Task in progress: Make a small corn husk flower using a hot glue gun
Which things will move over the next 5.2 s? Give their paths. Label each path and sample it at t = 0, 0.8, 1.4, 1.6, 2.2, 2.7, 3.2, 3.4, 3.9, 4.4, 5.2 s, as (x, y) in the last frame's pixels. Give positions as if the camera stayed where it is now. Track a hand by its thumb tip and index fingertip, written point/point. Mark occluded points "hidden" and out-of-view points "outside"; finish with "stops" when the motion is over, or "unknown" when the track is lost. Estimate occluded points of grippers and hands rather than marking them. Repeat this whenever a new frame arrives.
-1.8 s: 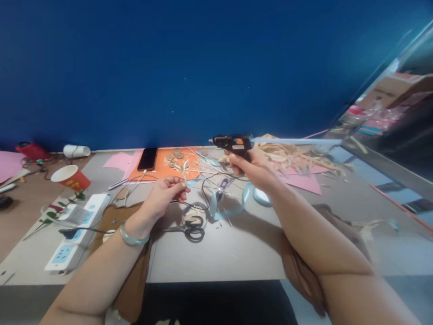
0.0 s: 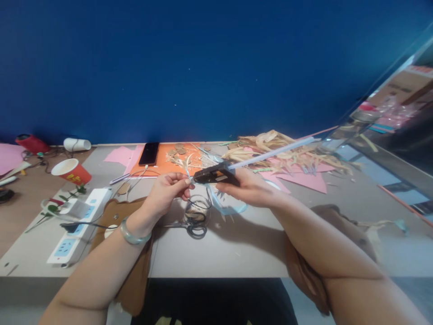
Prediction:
black hot glue gun: (215, 173) (216, 174) (215, 176) (215, 176) (214, 176) (215, 175) (214, 177) (226, 166) (237, 151) (240, 151) (247, 154)
corn husk flower: (187, 171) (187, 170) (187, 170) (187, 170) (186, 170) (186, 169) (186, 169) (184, 170) (185, 170) (186, 172) (195, 177)
light blue ribbon strip: (221, 207) (221, 207) (221, 207) (221, 207) (220, 207) (222, 205) (219, 203) (218, 202) (222, 202) (223, 203) (212, 200)
left hand: (193, 180)/(190, 182) (193, 180)/(190, 182) (194, 180)/(190, 182) (193, 178)/(190, 182) (191, 178)/(189, 182) (191, 178)/(188, 181) (190, 177)/(187, 181) (189, 176)/(186, 181) (191, 180)/(187, 182) (192, 181)/(187, 183) (201, 190)/(196, 193)
right hand: (217, 184)/(216, 184) (217, 184)/(212, 182) (217, 186)/(215, 186) (217, 187)/(212, 184) (217, 187)/(213, 185) (218, 185)/(215, 185) (218, 186)/(214, 185) (226, 178)/(220, 174) (242, 161)/(243, 153) (242, 160)/(246, 152) (203, 191)/(199, 191)

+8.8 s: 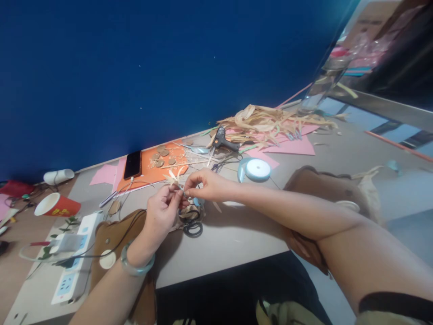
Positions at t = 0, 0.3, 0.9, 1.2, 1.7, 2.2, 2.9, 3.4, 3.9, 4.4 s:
corn husk flower: (175, 180) (174, 180) (172, 183) (173, 184) (172, 183) (165, 184) stops
light blue ribbon strip: (198, 202) (197, 202) (199, 202) (198, 202) (191, 194) (190, 190) (187, 188) (186, 192) (200, 170) (206, 184)
left hand: (186, 189)/(182, 192) (186, 189)/(181, 192) (186, 191)/(180, 194) (185, 192)/(178, 195) (183, 190)/(177, 195) (178, 185)/(171, 191) (180, 191)/(171, 187) (181, 196)/(169, 193) (177, 191)/(166, 188) (176, 190)/(166, 186)
right hand: (187, 193)/(186, 195) (187, 193)/(185, 196) (188, 194)/(187, 197) (187, 196)/(187, 197) (184, 203)/(186, 198) (179, 199)/(188, 198) (182, 198)/(182, 197) (184, 204)/(181, 206) (200, 174)/(197, 173) (218, 167)/(215, 168)

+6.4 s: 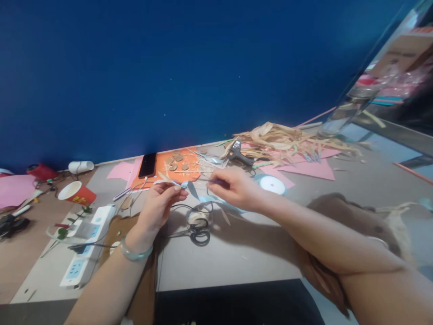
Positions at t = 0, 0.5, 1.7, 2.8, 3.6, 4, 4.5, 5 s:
light blue ribbon strip: (208, 198) (190, 183) (191, 188) (191, 189) (191, 190) (191, 190) (191, 191) (193, 192)
small purple-handled snips: (213, 181) (197, 188) (197, 192) (196, 193) (197, 194) (197, 195) stops
left hand: (182, 185)/(180, 185) (180, 184)/(178, 182) (187, 190)/(185, 189) (187, 192)/(185, 190) (186, 193)/(183, 188) (186, 194)/(183, 192) (187, 194)/(183, 193) (187, 197)/(186, 196)
right hand: (209, 183)/(215, 189) (200, 185)/(214, 196) (198, 192)/(208, 200) (199, 193)/(207, 201) (198, 195)/(206, 203) stops

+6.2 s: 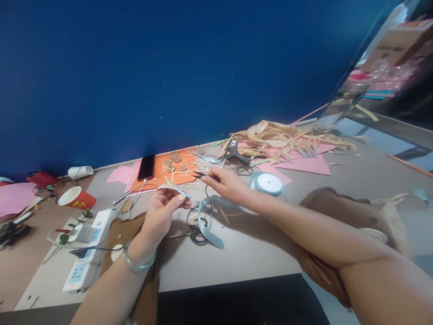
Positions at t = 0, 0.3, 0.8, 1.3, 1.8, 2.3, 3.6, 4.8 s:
corn husk flower: (170, 185) (174, 182) (194, 188) (195, 189) (194, 189) (194, 200) (200, 185) (194, 190)
small purple-handled snips: (204, 175) (219, 172) (232, 180) stops
left hand: (185, 193)/(180, 192) (184, 191)/(177, 190) (201, 204)/(193, 195) (200, 203)/(187, 190) (202, 204)/(200, 207) (197, 207)/(195, 208) (205, 213)/(200, 200) (199, 207)/(191, 210)
right hand: (203, 178)/(213, 184) (219, 173)/(224, 173) (194, 198)/(197, 197) (194, 194)/(201, 197) (197, 196)/(200, 199) (196, 204)/(198, 205) (196, 192)/(202, 193) (195, 202)/(197, 200)

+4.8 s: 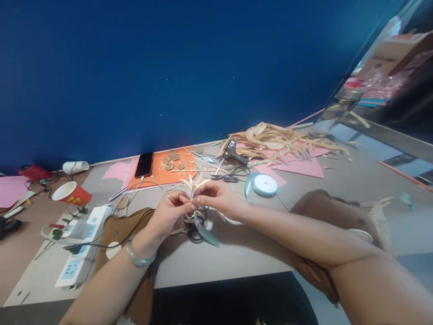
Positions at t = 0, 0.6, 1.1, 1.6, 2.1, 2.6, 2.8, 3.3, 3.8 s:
corn husk flower: (192, 188) (195, 186) (192, 184) (197, 185) (195, 181) (191, 191) (192, 190) (190, 193) (190, 198)
left hand: (197, 205)/(188, 208) (197, 203)/(196, 202) (196, 200)/(192, 205) (192, 191)/(196, 202) (197, 198)/(196, 204) (179, 190)/(183, 189) (183, 190)/(185, 194) (185, 190)/(185, 189) (186, 191)/(185, 196)
right hand: (193, 200)/(195, 198) (194, 195)/(198, 195) (194, 196)/(195, 195) (194, 191)/(200, 192) (193, 196)/(199, 196) (197, 193)/(196, 196) (197, 191)/(197, 195) (196, 194)/(195, 198) (198, 197)/(193, 200)

